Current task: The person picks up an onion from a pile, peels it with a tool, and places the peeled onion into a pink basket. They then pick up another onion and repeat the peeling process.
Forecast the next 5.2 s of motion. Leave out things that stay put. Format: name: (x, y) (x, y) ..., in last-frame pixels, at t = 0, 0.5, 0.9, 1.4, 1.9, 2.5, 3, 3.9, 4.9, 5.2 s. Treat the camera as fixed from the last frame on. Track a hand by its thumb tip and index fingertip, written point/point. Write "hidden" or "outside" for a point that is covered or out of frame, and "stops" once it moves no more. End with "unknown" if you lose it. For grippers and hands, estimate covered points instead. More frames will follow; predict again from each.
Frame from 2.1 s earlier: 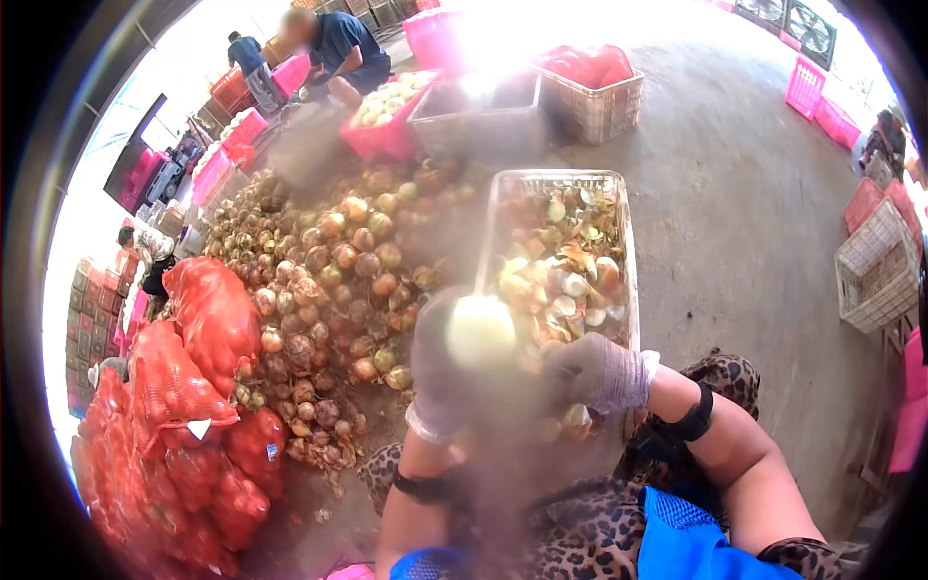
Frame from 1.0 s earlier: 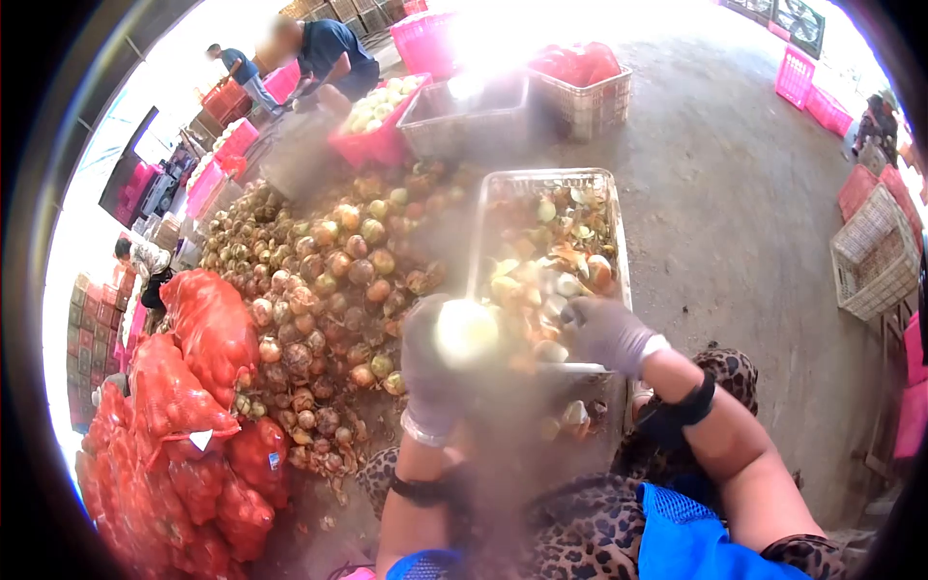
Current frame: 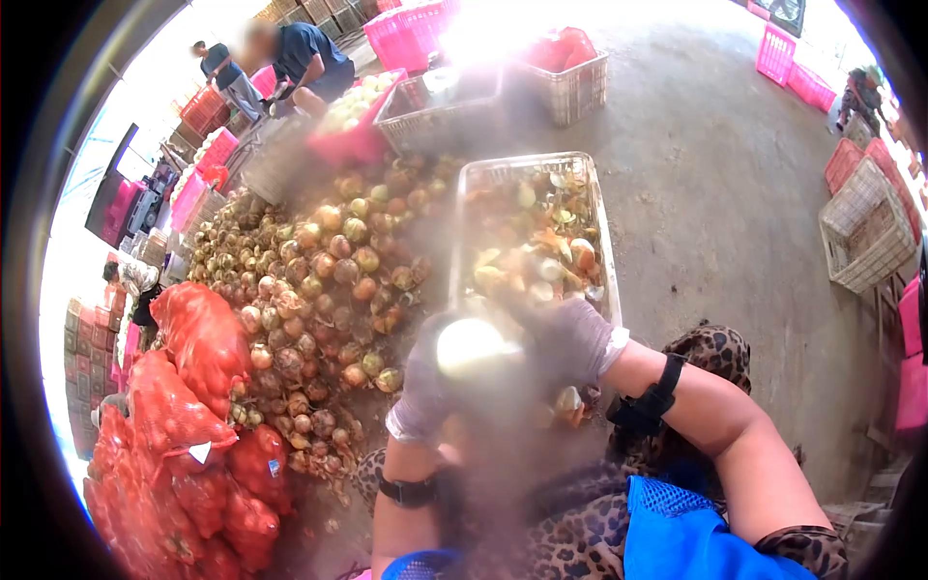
pale peeled onion: (471, 349) (470, 354) (468, 352) (437, 350) (440, 342) (413, 363) outside hidden hidden hidden
yellow onion: hidden hidden hidden hidden hidden hidden hidden hidden (439, 315) (421, 307)
curved peeling knife: (508, 357) (503, 346) (498, 338) (511, 356) (500, 356) (521, 252) (507, 274) (489, 303) (490, 298) (499, 321)
left hand: (498, 384)/(466, 315) (503, 402)/(484, 311) (503, 389)/(458, 321) (487, 383)/(419, 319) (477, 362)/(420, 316) (439, 379)/(423, 337) outside (366, 403)/(356, 396) (448, 344)/(424, 293) (453, 328)/(422, 276)
right hand: (512, 357)/(508, 303) (584, 285)/(578, 279) (499, 358)/(496, 319) (520, 368)/(498, 339) (521, 381)/(515, 351) (522, 300)/(513, 286) (513, 323)/(500, 315) (495, 330)/(492, 319) (464, 325)/(461, 305) (502, 342)/(501, 329)

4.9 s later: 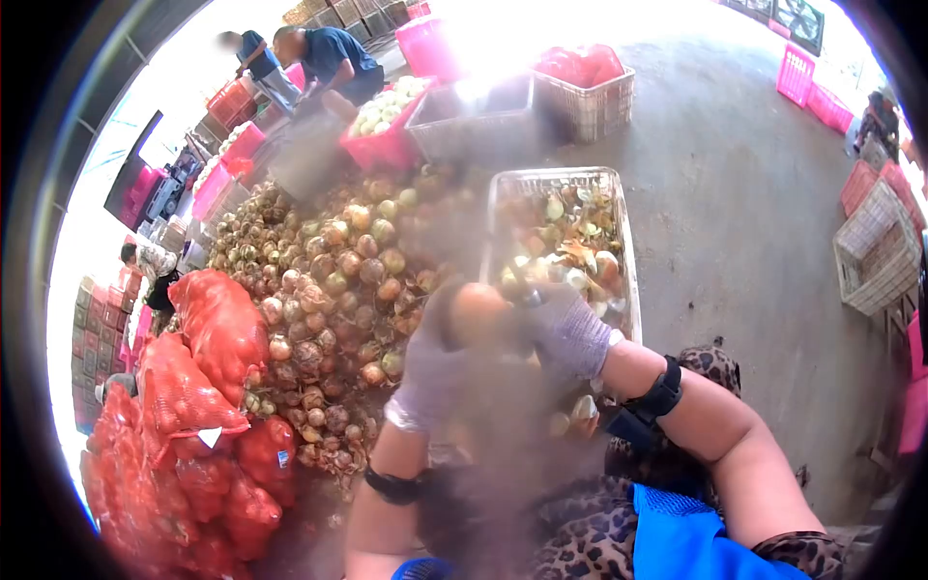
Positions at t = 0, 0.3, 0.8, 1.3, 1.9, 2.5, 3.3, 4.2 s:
yellow onion: (480, 310) (464, 301) (458, 301) (465, 318) (493, 322) (500, 327) (507, 323) (466, 303)
curved peeling knife: (528, 297) (534, 320) (524, 338) (524, 333) (529, 299) (601, 270) (509, 340) (521, 345)
left hand: (487, 338)/(466, 289) (496, 321)/(464, 274) (500, 326)/(450, 270) (489, 332)/(454, 285) (526, 352)/(493, 294) (490, 331)/(505, 299) (535, 348)/(517, 315) (484, 320)/(468, 272)
right hand: (503, 320)/(499, 303) (537, 339)/(536, 327) (532, 356)/(536, 351) (540, 348)/(550, 344) (524, 336)/(522, 308) (578, 263)/(576, 242) (542, 359)/(534, 303) (530, 357)/(522, 343)

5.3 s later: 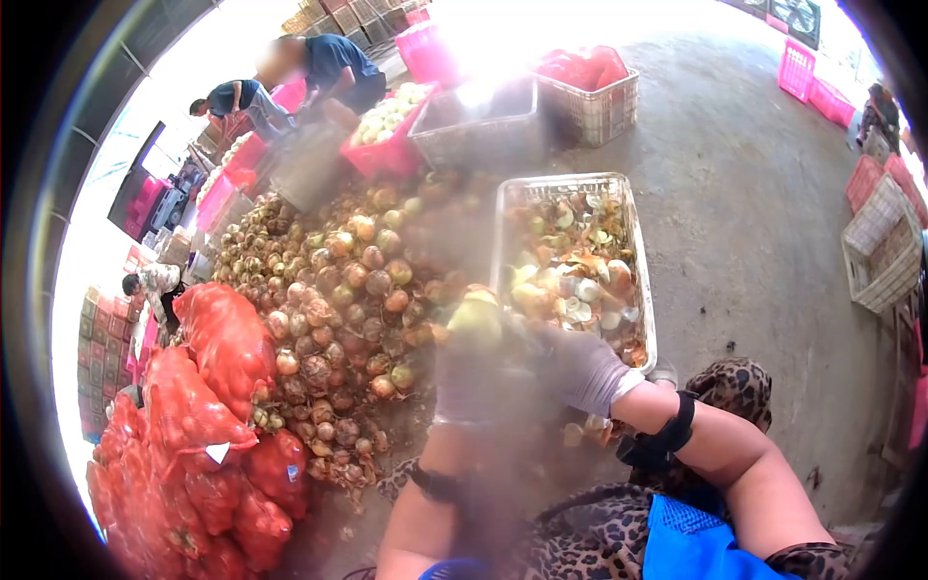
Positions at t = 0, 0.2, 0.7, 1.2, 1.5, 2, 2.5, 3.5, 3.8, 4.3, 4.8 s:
yellow onion: (476, 322) (485, 329) (512, 327) (472, 339) (450, 357) (469, 397) (459, 372) (504, 324) (496, 322) (485, 329) (505, 340)
curved peeling knife: (545, 315) (546, 306) hidden hidden hidden hidden hidden (540, 300) (575, 242) (556, 243) (542, 300)
left hand: (478, 333)/(483, 312) (507, 339)/(507, 312) (538, 361)/(502, 309) (467, 332)/(473, 333) (464, 365)/(450, 350) (458, 416)/(450, 371) (489, 412)/(475, 360) (518, 333)/(500, 303) (467, 321)/(497, 295) (487, 340)/(477, 298) (519, 353)/(494, 294)
right hand: (522, 363)/(520, 339) (549, 365)/(551, 358) (541, 316)/(532, 318) (467, 356)/(467, 335) (472, 367)/(467, 337) (492, 397)/(480, 351) (475, 410)/(445, 356) (528, 334)/(515, 295) (550, 304)/(532, 293) (573, 272)/(566, 254) (537, 323)/(523, 302)

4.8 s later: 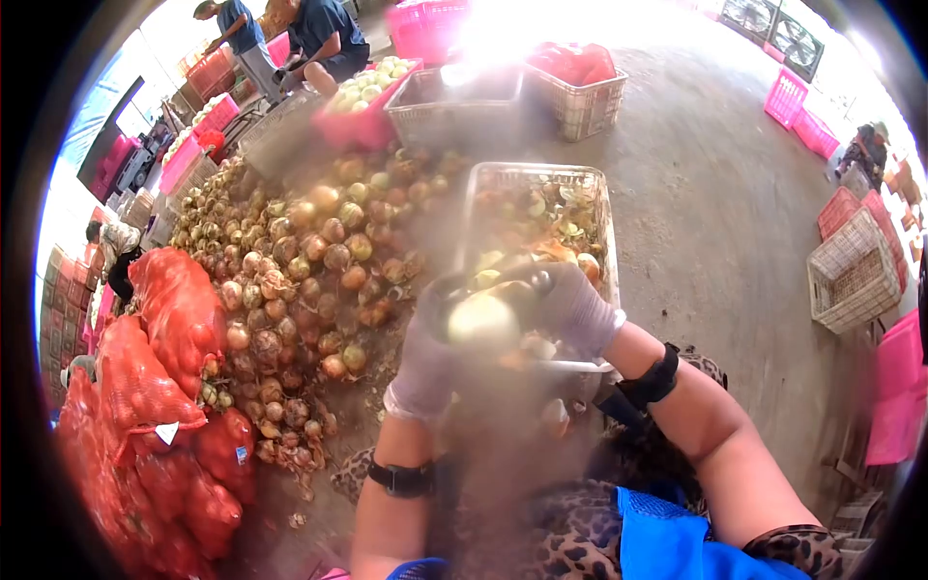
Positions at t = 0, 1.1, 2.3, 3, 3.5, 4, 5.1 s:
yellow onion: (481, 323) (416, 349) hidden hidden hidden hidden hidden
golden-skinned onion: hidden hidden hidden (345, 338) (448, 326) (437, 295) (458, 311)
curved peeling knife: (519, 284) hidden (499, 280) (475, 325) (533, 302) (513, 352) (495, 334)
left hand: (498, 338)/(470, 274) (400, 365)/(457, 340) (300, 426)/(291, 426) (334, 344)/(345, 327) (467, 364)/(453, 292) (458, 338)/(425, 257) (501, 339)/(444, 272)
right hand: (512, 309)/(498, 286) (475, 384)/(453, 333) (502, 307)/(498, 281) (464, 341)/(462, 325) (493, 329)/(494, 301) (510, 366)/(510, 356) (517, 370)/(511, 353)

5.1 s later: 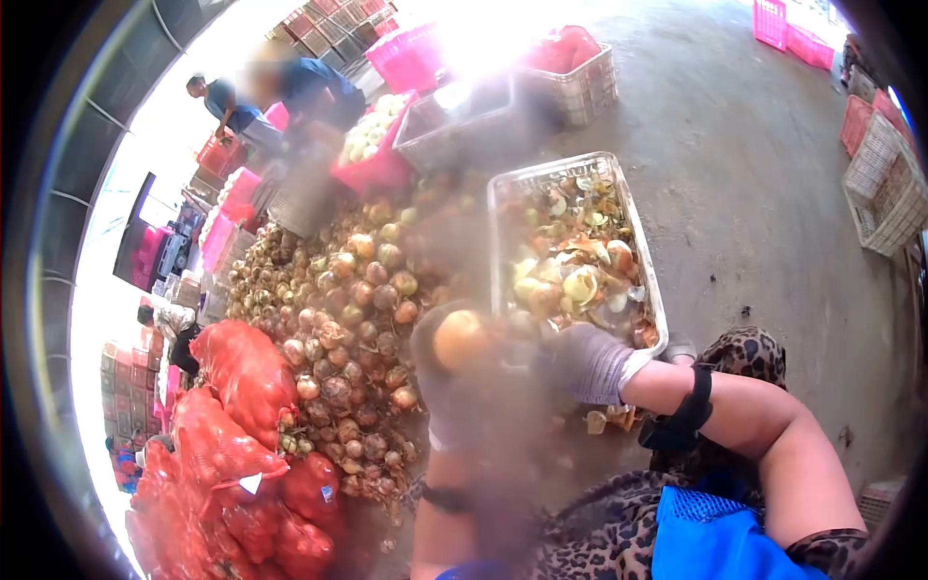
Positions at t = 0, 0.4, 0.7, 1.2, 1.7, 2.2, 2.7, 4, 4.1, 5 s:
golden-skinned onion: (463, 339) (459, 332) (500, 336) (496, 347) (479, 331) (496, 348) (505, 360) (465, 328) (468, 328) (506, 350)
curved peeling knife: (525, 345) (492, 317) (483, 284) (578, 220) (534, 330) (505, 356) (577, 309) (518, 335) (522, 332) hidden
left hand: (500, 358)/(448, 305) (477, 351)/(445, 303) (512, 368)/(488, 308) (499, 370)/(494, 319) (462, 340)/(492, 309) (519, 373)/(492, 317) (515, 385)/(505, 332) (503, 349)/(476, 307) (491, 350)/(473, 308) (487, 372)/(503, 311)
right hand: (551, 376)/(544, 361) (538, 379)/(531, 359) (524, 328)/(521, 306) (554, 294)/(570, 287) (523, 348)/(512, 308) (540, 367)/(526, 309) (610, 337)/(601, 324) (535, 350)/(539, 311) (529, 357)/(528, 318) (564, 290)/(545, 294)

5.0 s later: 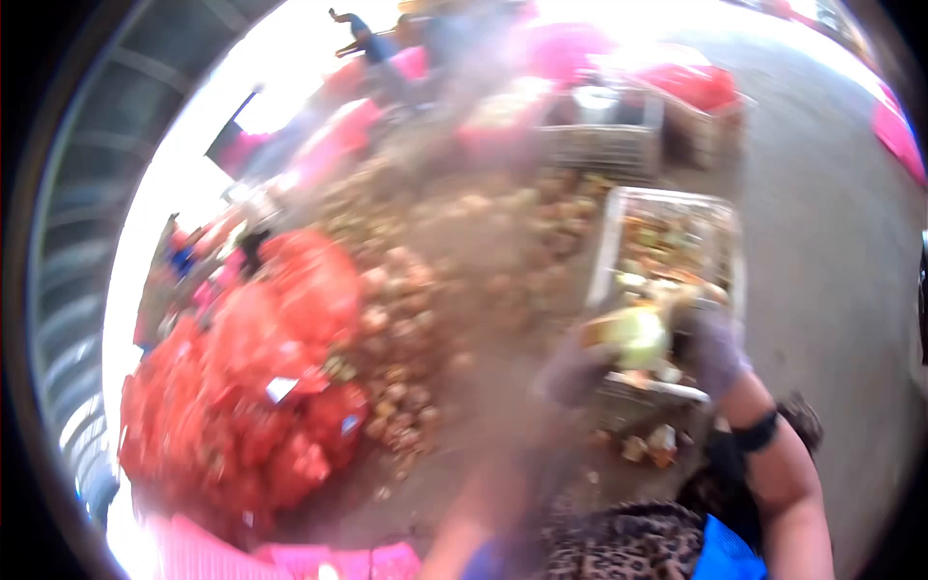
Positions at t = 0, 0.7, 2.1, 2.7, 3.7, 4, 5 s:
golden-skinned onion: (635, 336) (623, 322) (628, 325) (629, 336) (572, 316) (556, 306) (558, 317)
curved peeling knife: hidden (690, 286) (685, 311) (664, 333) (686, 267) (644, 284) hidden
left hand: (618, 348)/(638, 303) (626, 327)/(643, 293) (644, 346)/(626, 294) (649, 361)/(640, 311) (572, 330)/(581, 287) (573, 341)/(557, 282) (580, 328)/(549, 280)
right hand: (685, 305)/(666, 304) (672, 296)/(672, 285) (668, 329)/(668, 295) (660, 350)/(647, 315) (681, 292)/(684, 268) (665, 309)/(654, 280) (700, 335)/(705, 328)

